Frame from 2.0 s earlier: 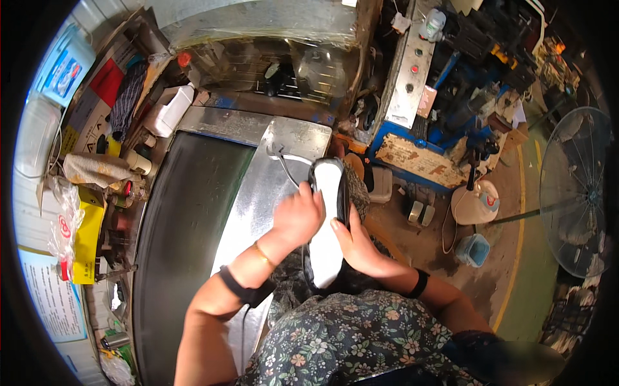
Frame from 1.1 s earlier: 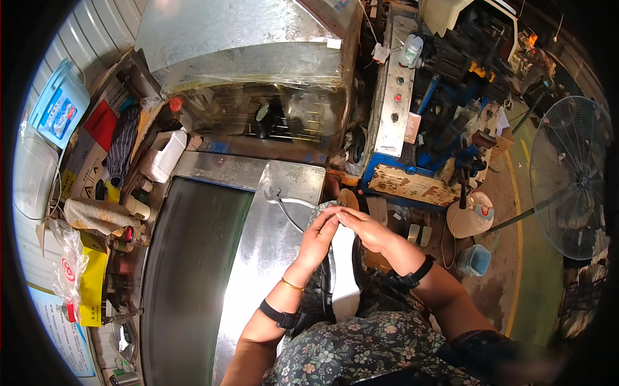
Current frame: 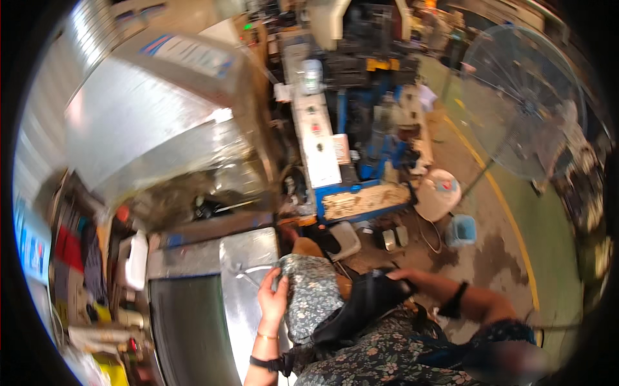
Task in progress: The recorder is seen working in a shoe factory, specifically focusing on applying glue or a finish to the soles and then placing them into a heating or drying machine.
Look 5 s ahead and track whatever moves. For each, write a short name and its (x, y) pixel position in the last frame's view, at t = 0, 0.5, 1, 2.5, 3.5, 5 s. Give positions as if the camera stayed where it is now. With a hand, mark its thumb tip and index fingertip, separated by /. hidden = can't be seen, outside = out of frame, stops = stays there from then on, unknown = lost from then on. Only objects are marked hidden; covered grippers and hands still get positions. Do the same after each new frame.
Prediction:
black ankle boot with white insole: (366, 303) (273, 219) (243, 207) hidden hidden hidden
left hand: (288, 280)/(281, 270) (276, 289)/(263, 280) (275, 287)/(262, 278) (277, 289)/(264, 278) (271, 288)/(259, 278) (269, 287)/(257, 276)
right hand: (389, 278)/(381, 281) (292, 213)/(291, 208) (242, 225)/(256, 200) (373, 211)/(374, 208) (407, 190)/(411, 195) (406, 192)/(410, 194)

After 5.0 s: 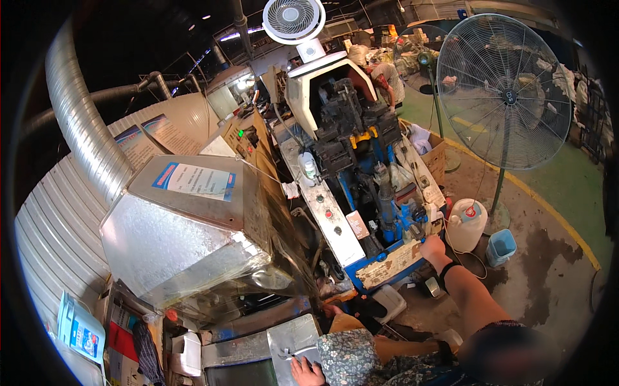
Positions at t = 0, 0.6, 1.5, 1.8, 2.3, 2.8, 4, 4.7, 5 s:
left hand: (316, 364)/(303, 357) (314, 364)/(303, 357) (312, 370)/(300, 359) (311, 371)/(301, 359) (311, 370)/(302, 359) (313, 371)/(304, 359) (315, 366)/(303, 358) outside unknown
right hand: (421, 245)/(427, 244) (418, 246)/(425, 246) (416, 245)/(422, 246) (416, 246)/(422, 246) (416, 245)/(423, 245) (416, 246)/(422, 244) (419, 245)/(426, 243) (429, 226)/(431, 222) (436, 219)/(433, 211)

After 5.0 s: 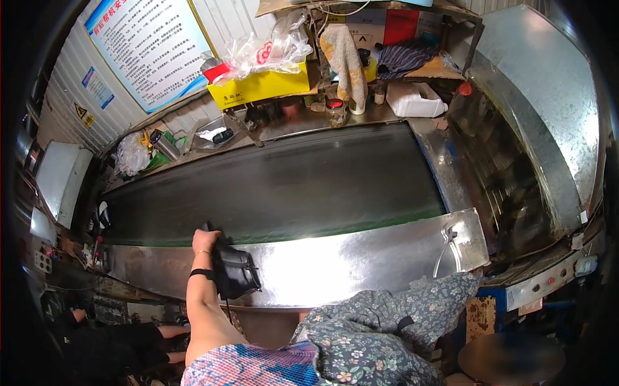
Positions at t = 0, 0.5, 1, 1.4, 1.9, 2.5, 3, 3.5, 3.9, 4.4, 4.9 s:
black ankle boot with white insole: (230, 266) (412, 264) (445, 329) (450, 330) (447, 327) (446, 336) (436, 332) (438, 330) (442, 316) (441, 319) (441, 323)
left hand: (219, 234)/(204, 234) (390, 291)/(424, 282) (462, 320)/(480, 286) (478, 306)/(482, 300) (456, 321)/(474, 280) (447, 326)/(479, 297) (463, 316)/(477, 295) (461, 311)/(476, 291) (474, 289)/(467, 287) (440, 290)/(444, 286) (478, 302)/(481, 299)
right hand: (489, 378)/(495, 377) (491, 324)/(491, 317) (467, 310)/(481, 297) (482, 305)/(483, 300) (465, 307)/(477, 286) (455, 324)/(476, 311) (467, 327)/(450, 320) (456, 326)/(468, 319) (449, 317)/(459, 313) (447, 328)/(464, 322) (477, 324)/(473, 307)

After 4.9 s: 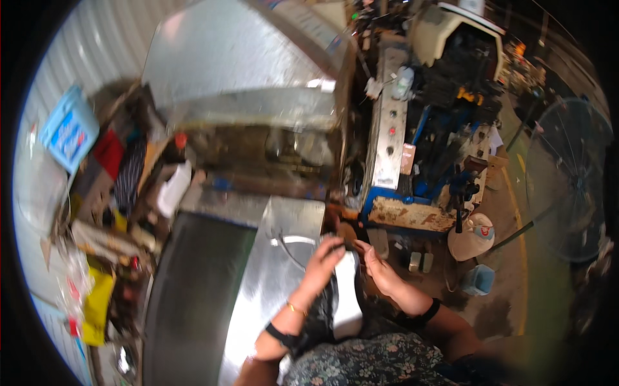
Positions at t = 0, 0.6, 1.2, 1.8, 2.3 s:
black ankle boot with white insole: (344, 289) (335, 298) (305, 310) (248, 203) (278, 182)
left hand: (337, 249)/(341, 241) (337, 258)/(337, 247) (280, 248)/(294, 252) (234, 194)/(228, 185) (273, 206)/(262, 192)
right hand: (364, 253)/(349, 248) (342, 261)/(333, 249) (309, 318)/(291, 276) (307, 272)/(304, 269) (305, 273)/(303, 269)

